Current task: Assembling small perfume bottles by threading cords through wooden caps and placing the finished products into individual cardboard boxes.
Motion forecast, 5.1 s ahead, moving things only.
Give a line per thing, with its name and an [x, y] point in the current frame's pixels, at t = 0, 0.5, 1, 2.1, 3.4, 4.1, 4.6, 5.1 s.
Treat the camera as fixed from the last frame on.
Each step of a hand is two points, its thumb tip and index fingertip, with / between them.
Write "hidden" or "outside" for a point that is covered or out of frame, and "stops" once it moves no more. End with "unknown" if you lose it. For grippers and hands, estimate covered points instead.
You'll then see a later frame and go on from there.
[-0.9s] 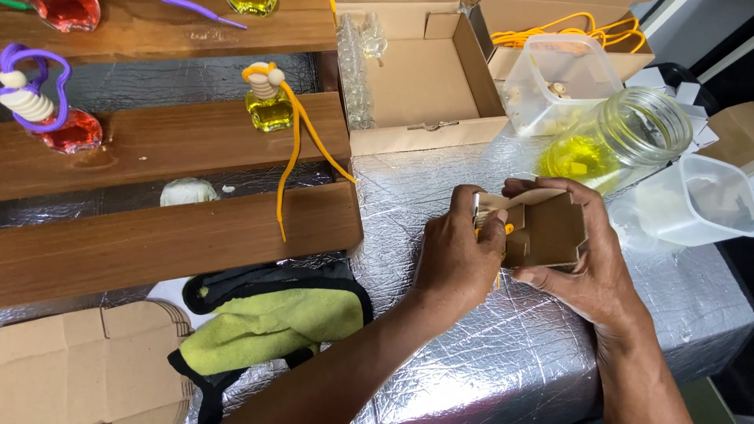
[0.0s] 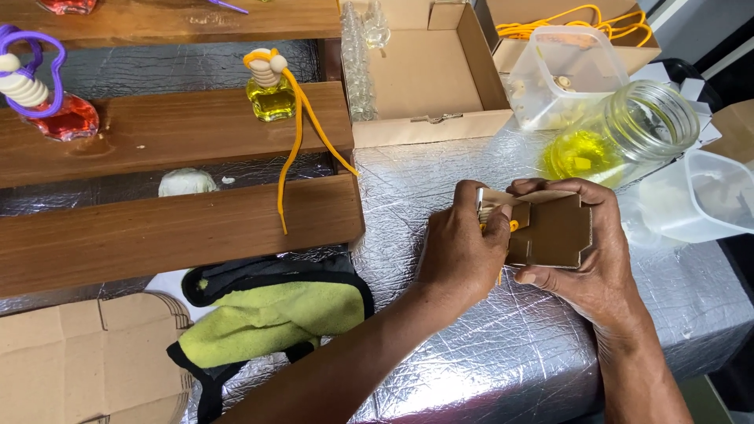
small white cardboard box: [536, 228] [508, 228] [514, 229] [525, 222] [516, 230] [517, 232] [519, 230] [538, 223]
perfume bottle with orange cord: [508, 224] [508, 230] [508, 238] [519, 221] [503, 221] [510, 239] [509, 240] hidden
left hand: [503, 210]/[490, 199] [508, 215]/[492, 195] [508, 192]/[500, 199] [519, 246]/[504, 173] [505, 243]/[493, 196] [512, 218]/[500, 202] [515, 218]/[502, 202] [528, 248]/[523, 179]
right hand: [521, 281]/[554, 193] [502, 279]/[515, 175] [502, 264]/[525, 169] [519, 256]/[546, 167] [505, 284]/[527, 182] [507, 261]/[519, 180] [507, 264]/[535, 171] [536, 247]/[544, 192]

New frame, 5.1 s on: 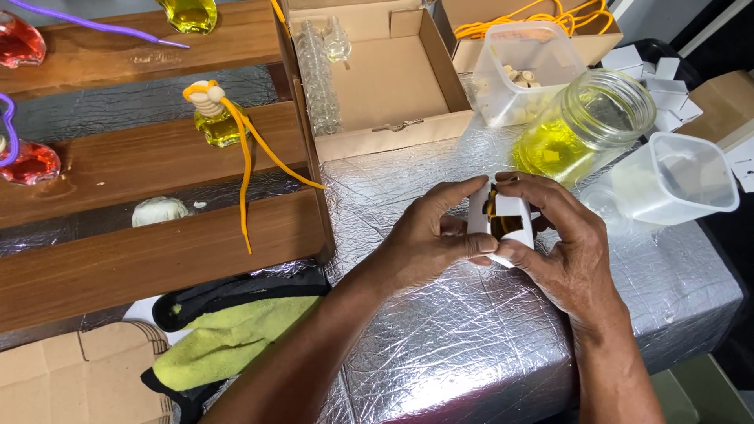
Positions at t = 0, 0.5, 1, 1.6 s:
left hand: [492, 247]/[486, 179] [490, 245]/[484, 179] [493, 250]/[496, 197] [481, 223]/[445, 159]
right hand: [496, 246]/[501, 191] [503, 247]/[498, 198] [498, 263]/[471, 194] [495, 222]/[511, 166]

